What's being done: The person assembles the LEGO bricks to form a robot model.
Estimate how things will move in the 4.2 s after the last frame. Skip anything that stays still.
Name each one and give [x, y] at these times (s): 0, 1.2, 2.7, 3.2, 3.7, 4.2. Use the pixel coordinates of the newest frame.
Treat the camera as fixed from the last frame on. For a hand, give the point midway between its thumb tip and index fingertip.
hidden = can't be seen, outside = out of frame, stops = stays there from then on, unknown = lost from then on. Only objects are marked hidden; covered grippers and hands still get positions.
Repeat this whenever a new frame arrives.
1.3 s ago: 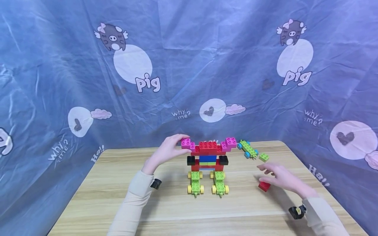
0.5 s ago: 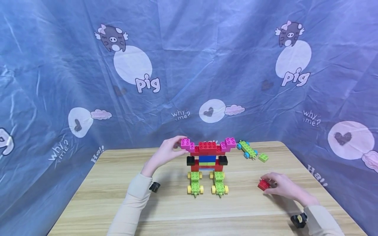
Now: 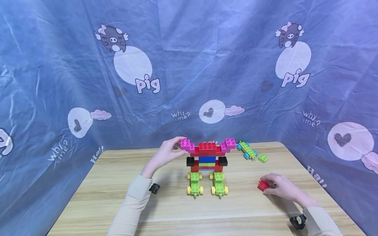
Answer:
small red square brick: [263, 186] [263, 166] [248, 134] [235, 131] [222, 133] [212, 137]
right hand: [267, 188] [269, 168] [255, 135] [241, 133] [227, 135] [217, 139]

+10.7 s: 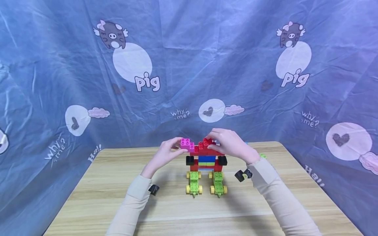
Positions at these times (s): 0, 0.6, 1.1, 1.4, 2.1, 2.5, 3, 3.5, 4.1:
right hand: [210, 146] [210, 146] [212, 144] [212, 144] [242, 132] [256, 137] [265, 151] [266, 161] [268, 165]

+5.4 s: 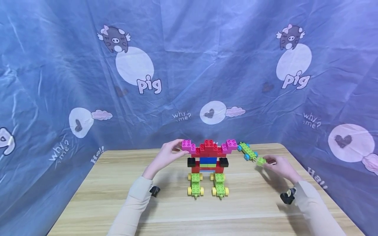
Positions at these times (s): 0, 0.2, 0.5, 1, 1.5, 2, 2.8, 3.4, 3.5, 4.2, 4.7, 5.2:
small lime green square brick: [261, 161] [260, 157] [258, 150] [253, 139] [242, 134] [227, 135] [212, 138] [210, 140] stops
right hand: [268, 163] [267, 159] [265, 151] [261, 141] [250, 136] [234, 137] [219, 140] [216, 142] stops

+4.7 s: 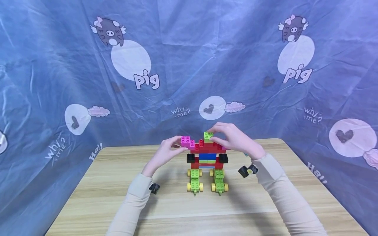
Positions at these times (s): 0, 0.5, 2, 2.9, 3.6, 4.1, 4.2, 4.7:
right hand: [213, 138] [213, 139] [213, 139] [234, 128] [251, 138] [253, 150] [253, 152] [256, 157]

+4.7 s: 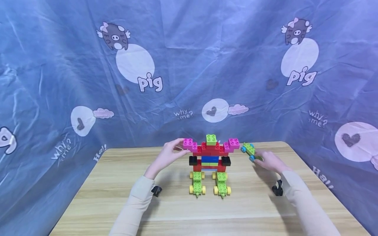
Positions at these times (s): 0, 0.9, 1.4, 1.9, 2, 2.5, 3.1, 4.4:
green car base with blue wheels: [250, 152] [253, 156] [253, 160] [253, 160] [253, 160] [254, 162] [255, 166] [267, 141]
right hand: [259, 160] [260, 161] [260, 163] [260, 161] [260, 162] [258, 164] [259, 167] [273, 142]

